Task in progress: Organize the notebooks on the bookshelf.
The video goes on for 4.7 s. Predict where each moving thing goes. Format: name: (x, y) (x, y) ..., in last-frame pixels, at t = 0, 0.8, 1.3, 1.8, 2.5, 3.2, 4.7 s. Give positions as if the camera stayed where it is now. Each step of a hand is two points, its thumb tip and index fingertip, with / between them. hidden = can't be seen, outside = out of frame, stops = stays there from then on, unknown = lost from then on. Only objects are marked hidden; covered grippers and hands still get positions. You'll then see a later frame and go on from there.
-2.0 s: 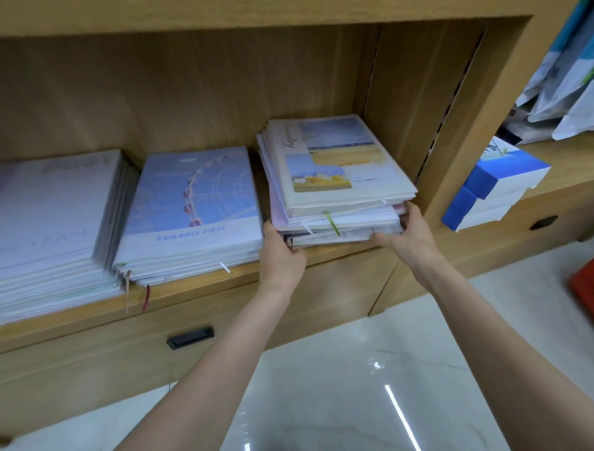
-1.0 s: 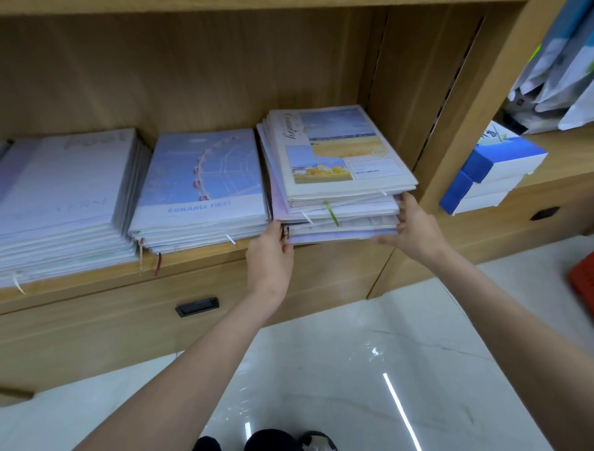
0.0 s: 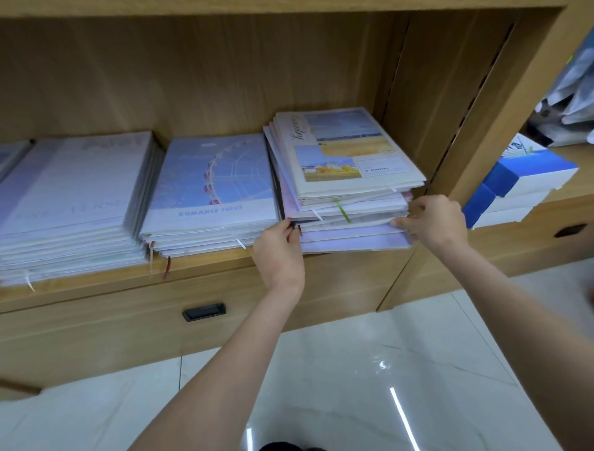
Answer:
stack of notebooks with countryside cover: (344, 173) (347, 176) (347, 178) (352, 182) (357, 183) (353, 177) (355, 172)
left hand: (289, 228)/(291, 225) (290, 240)/(292, 232) (290, 254)/(290, 229) (290, 248)/(296, 242) (309, 240)/(285, 205) (305, 223)/(296, 204) (307, 231)/(298, 190)
right hand: (388, 218)/(407, 206) (382, 232)/(400, 217) (379, 252)/(394, 216) (389, 248)/(410, 225) (385, 239)/(420, 188) (395, 228)/(413, 204) (399, 210)/(417, 195)

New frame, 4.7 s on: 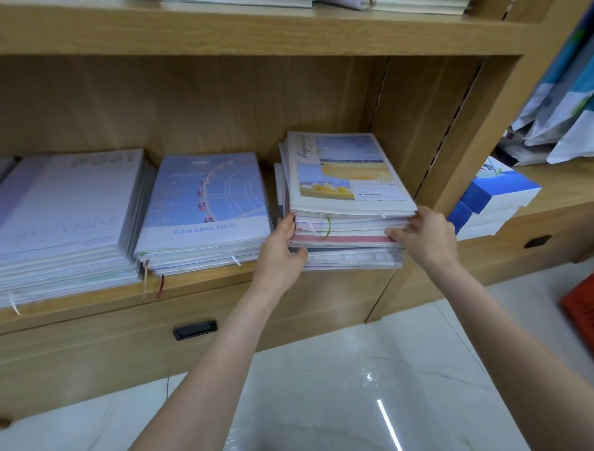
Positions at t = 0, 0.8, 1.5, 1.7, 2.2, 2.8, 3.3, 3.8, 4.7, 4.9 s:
left hand: (301, 248)/(292, 207) (290, 242)/(280, 221) (298, 229)/(282, 193) (297, 227)/(278, 189) (283, 227)/(278, 193) (287, 237)/(278, 195) (281, 239)/(276, 199) (284, 239)/(277, 199) (292, 246)/(281, 202) (291, 245)/(284, 209)
right hand: (387, 226)/(402, 212) (380, 240)/(405, 226) (388, 217)/(393, 210) (378, 218)/(392, 201) (382, 225)/(399, 195) (375, 240)/(398, 192) (382, 239)/(404, 201) (392, 230)/(399, 197) (383, 245)/(413, 205) (386, 242)/(391, 218)

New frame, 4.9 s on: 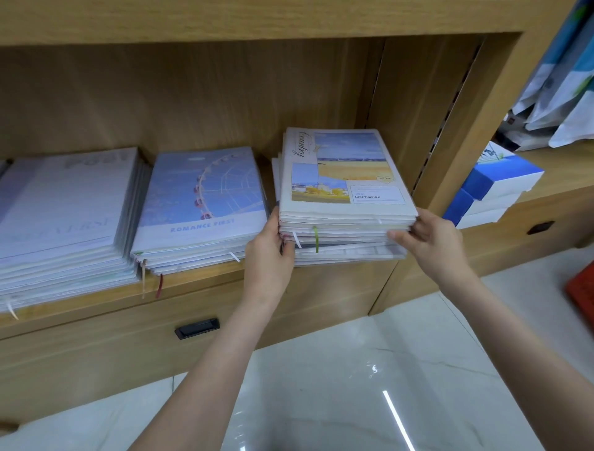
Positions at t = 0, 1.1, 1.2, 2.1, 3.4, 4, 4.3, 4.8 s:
stack of notebooks with countryside cover: (343, 188) (341, 189) (340, 188) (337, 187) (345, 193) (346, 194) (350, 197) (354, 195)
left hand: (290, 239)/(282, 203) (302, 257)/(287, 210) (305, 257)/(287, 209) (297, 273)/(289, 221) (291, 260)/(282, 221) (286, 264)/(280, 226) (290, 270)/(285, 231) (293, 272)/(287, 224)
right hand: (386, 232)/(392, 208) (382, 219)/(388, 192) (383, 219)/(386, 190) (383, 196)/(384, 184) (388, 260)/(405, 232) (392, 260)/(404, 235) (394, 261)/(406, 243) (390, 260)/(407, 219)

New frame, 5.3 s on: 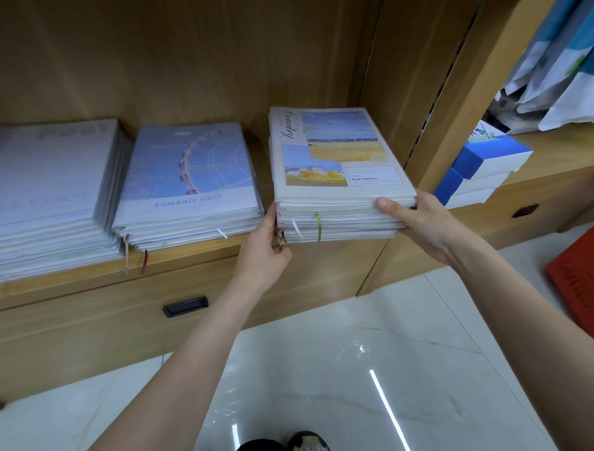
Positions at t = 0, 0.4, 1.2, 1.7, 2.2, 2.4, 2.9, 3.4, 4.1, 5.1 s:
stack of notebooks with countryside cover: (338, 168) (337, 169) (335, 169) (335, 168) (334, 169) (335, 169) (336, 168) (339, 166) (337, 170) (337, 150)
left hand: (287, 251)/(284, 199) (303, 241)/(270, 176) (287, 222)/(265, 173) (286, 218)/(276, 197) (282, 230)/(280, 201) (279, 227)/(277, 203) (314, 235)/(273, 169) (297, 207)/(274, 168) (284, 244)/(276, 196) (300, 216)/(294, 184)
right hand: (375, 204)/(373, 186) (358, 210)/(392, 171) (367, 221)/(390, 165) (368, 214)/(389, 164) (369, 229)/(391, 164) (373, 226)/(393, 168) (368, 208)/(402, 164) (379, 199)/(403, 167) (364, 234)/(403, 168) (375, 185)/(378, 181)

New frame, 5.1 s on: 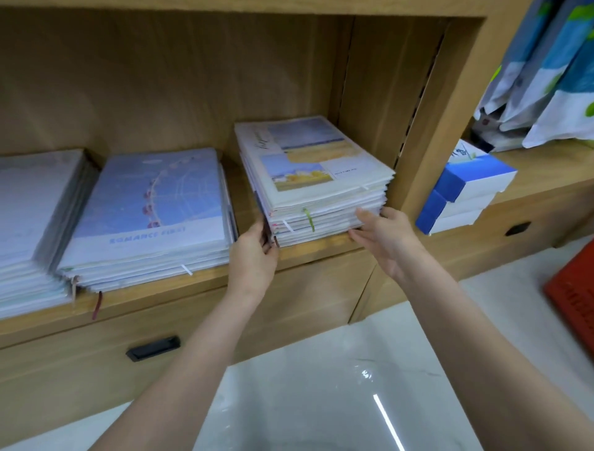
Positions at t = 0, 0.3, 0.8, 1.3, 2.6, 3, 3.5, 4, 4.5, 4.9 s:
left hand: (275, 246)/(269, 211) (273, 235)/(262, 204) (284, 246)/(271, 211) (270, 227)/(268, 202) (275, 245)/(261, 201) (279, 243)/(266, 210) (270, 241)/(271, 218) (279, 214)/(260, 184) (275, 209)/(263, 181) (272, 213)/(247, 172)
right hand: (354, 210)/(358, 206) (369, 226)/(375, 196) (368, 234)/(379, 198) (363, 222)/(371, 179) (305, 238)/(304, 179) (302, 238)/(302, 180) (295, 239)/(300, 184) (287, 205)/(283, 179) (278, 199)/(270, 180) (343, 181)/(344, 149)

